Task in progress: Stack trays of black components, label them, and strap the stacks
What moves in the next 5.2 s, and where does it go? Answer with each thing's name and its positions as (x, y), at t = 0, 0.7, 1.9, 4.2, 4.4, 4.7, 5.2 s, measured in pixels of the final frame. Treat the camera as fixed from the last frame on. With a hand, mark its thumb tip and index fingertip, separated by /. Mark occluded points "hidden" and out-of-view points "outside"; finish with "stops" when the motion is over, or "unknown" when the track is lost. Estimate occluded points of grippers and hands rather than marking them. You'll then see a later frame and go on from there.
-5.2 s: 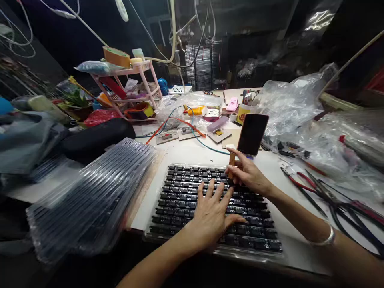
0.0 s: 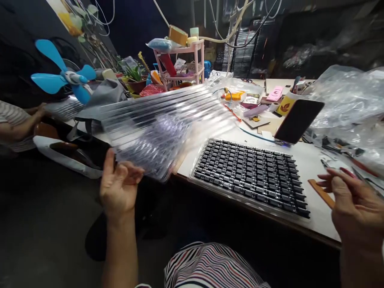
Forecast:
tray of black components: (249, 176) (249, 176) (247, 176) (243, 172) (244, 171) (247, 167) (247, 167)
clear ribbed plastic tray cover: (165, 124) (246, 173) (246, 173) (252, 164) (252, 165) (247, 164) (247, 164)
left hand: (129, 166)/(117, 150) (194, 152)/(196, 149) (204, 150)/(202, 147) (201, 146)/(204, 144) (203, 146)/(204, 144) (202, 143)/(199, 139) (231, 156)/(227, 143)
right hand: (333, 175)/(331, 161) (313, 181)/(307, 177) (300, 174)/(296, 163) unknown

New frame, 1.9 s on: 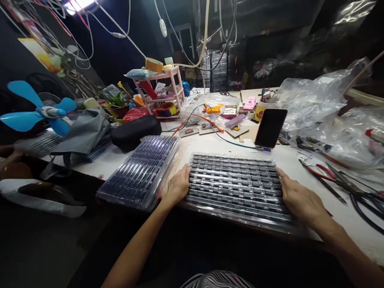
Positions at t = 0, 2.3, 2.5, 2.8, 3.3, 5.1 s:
tray of black components: (234, 189) (231, 185) (231, 184) (232, 180) (232, 180) outside
clear ribbed plastic tray cover: (234, 185) (238, 175) (237, 177) (233, 176) (233, 176) outside
left hand: (189, 169)/(188, 164) (186, 164)/(190, 161) (187, 164)/(190, 161) (186, 161)/(185, 156) (216, 170)/(212, 157) outside/(282, 227)

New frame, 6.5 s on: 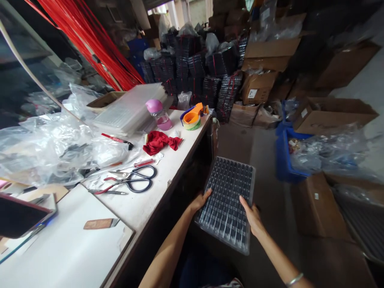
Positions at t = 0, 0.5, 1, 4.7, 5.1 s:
left hand: (212, 188)/(212, 185) (192, 235)/(189, 216) unknown

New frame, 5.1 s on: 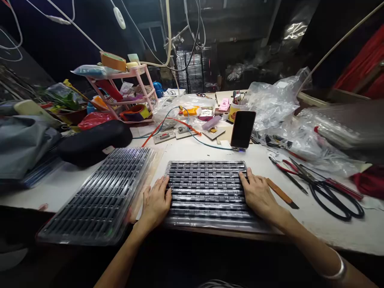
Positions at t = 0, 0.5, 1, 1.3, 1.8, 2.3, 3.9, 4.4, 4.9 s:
tray of black components: (207, 193) (214, 226) (206, 193) (209, 189) (209, 190) (206, 192) stops
clear ribbed plastic tray cover: hidden hidden hidden (209, 186) (209, 187) (206, 186) hidden hidden (307, 168)
clear ribbed plastic tray cover: (207, 190) (214, 222) hidden hidden hidden hidden hidden hidden hidden
left hand: (168, 190)/(168, 177) (149, 231)/(162, 208) (142, 181)/(149, 181) (159, 167)/(163, 170) (166, 185)/(164, 174) (175, 185)/(173, 173) (164, 206)/(160, 187) (175, 211)/(168, 187) (174, 209)/(168, 187)
right hand: (250, 185)/(240, 173) (285, 225)/(261, 202) (285, 192)/(273, 179) (249, 166)/(252, 172) (242, 182)/(244, 171) (216, 211)/(211, 187) unknown

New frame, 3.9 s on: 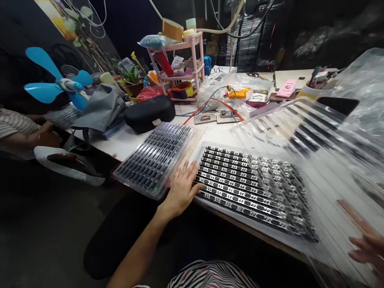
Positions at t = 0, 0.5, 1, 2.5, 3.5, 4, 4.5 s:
clear ribbed plastic tray cover: hidden hidden outside hidden outside (274, 192) (247, 186)
left hand: (203, 184)/(200, 165) (211, 191)/(206, 167) (210, 189)/(206, 167) (301, 181)/(299, 180) (368, 272)/(343, 228) (204, 145)/(199, 135) (197, 165)/(199, 155)

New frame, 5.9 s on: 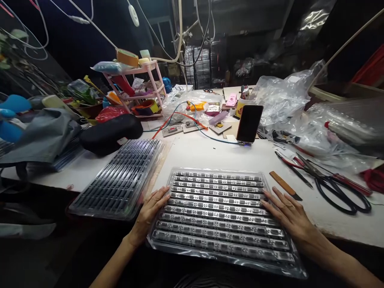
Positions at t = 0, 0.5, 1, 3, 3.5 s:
tray of black components: (217, 217) (220, 156) (222, 186) (220, 182) (220, 182)
clear ribbed plastic tray cover: hidden (220, 154) (222, 183) (116, 177) (116, 177)
left hand: (160, 207)/(169, 196) (171, 147)/(173, 154) (181, 171)/(175, 174) unknown
right hand: (278, 222)/(263, 203) (262, 143)/(264, 151) (260, 175)/(266, 177) (274, 183)/(269, 177) (276, 181)/(271, 175)

